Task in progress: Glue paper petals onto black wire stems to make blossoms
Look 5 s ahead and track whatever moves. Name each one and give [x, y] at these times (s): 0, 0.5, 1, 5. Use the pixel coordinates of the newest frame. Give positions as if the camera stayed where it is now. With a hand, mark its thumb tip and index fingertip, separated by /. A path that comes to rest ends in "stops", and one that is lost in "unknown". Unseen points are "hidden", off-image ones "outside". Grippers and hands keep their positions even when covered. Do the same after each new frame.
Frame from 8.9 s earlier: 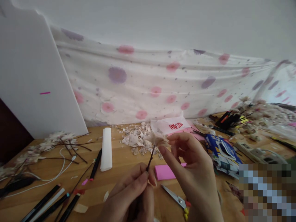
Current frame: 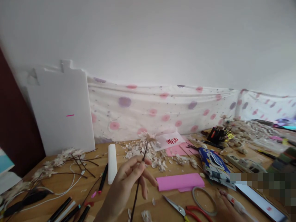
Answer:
paper blossom on dark stem: [143, 159] [150, 165] [160, 173] [119, 159]
white hot glue gun with red pattern: hidden hidden [206, 211] [228, 208]
left hand: [145, 160]/[149, 166] [152, 170]/[154, 182] [167, 180]/[166, 196] [124, 159]/[124, 161]

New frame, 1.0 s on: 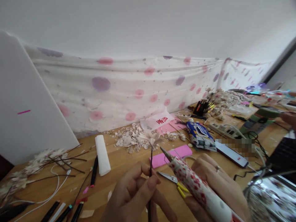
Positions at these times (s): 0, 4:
paper blossom on dark stem: [151, 164] [100, 156]
white hot glue gun with red pattern: [203, 191] [213, 169]
left hand: [160, 174]/[160, 187] [107, 154]/[108, 156]
right hand: [180, 193]/[194, 195] [159, 185]/[162, 189]

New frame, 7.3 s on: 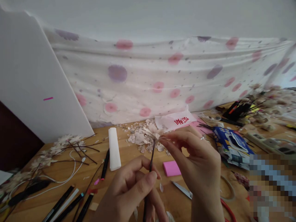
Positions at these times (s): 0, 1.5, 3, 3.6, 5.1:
paper blossom on dark stem: [152, 160] [156, 160] [155, 161] [156, 161] [145, 155]
small pale paper petal: [158, 137] [163, 137] [163, 139] [165, 139] hidden
left hand: [157, 167]/[158, 181] [158, 170]/[163, 180] [157, 170]/[161, 181] [162, 172]/[163, 184] [149, 159]/[153, 167]
right hand: [163, 138]/[163, 139] [166, 137]/[176, 141] [166, 142]/[177, 138] [166, 142]/[177, 139] [174, 137]/[182, 138]

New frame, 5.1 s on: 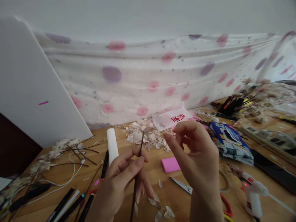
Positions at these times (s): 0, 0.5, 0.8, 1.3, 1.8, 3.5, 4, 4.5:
paper blossom on dark stem: [140, 152] [132, 147] [129, 145] [118, 141] [123, 141] hidden hidden [161, 220]
left hand: [143, 155]/[148, 163] [133, 151]/[138, 157] [131, 147]/[136, 154] [120, 142]/[126, 148] [128, 142]/[130, 144] unknown

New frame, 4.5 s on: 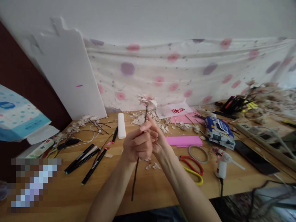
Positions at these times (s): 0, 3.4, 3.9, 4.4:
paper blossom on dark stem: [145, 120] hidden [99, 111] [135, 126]

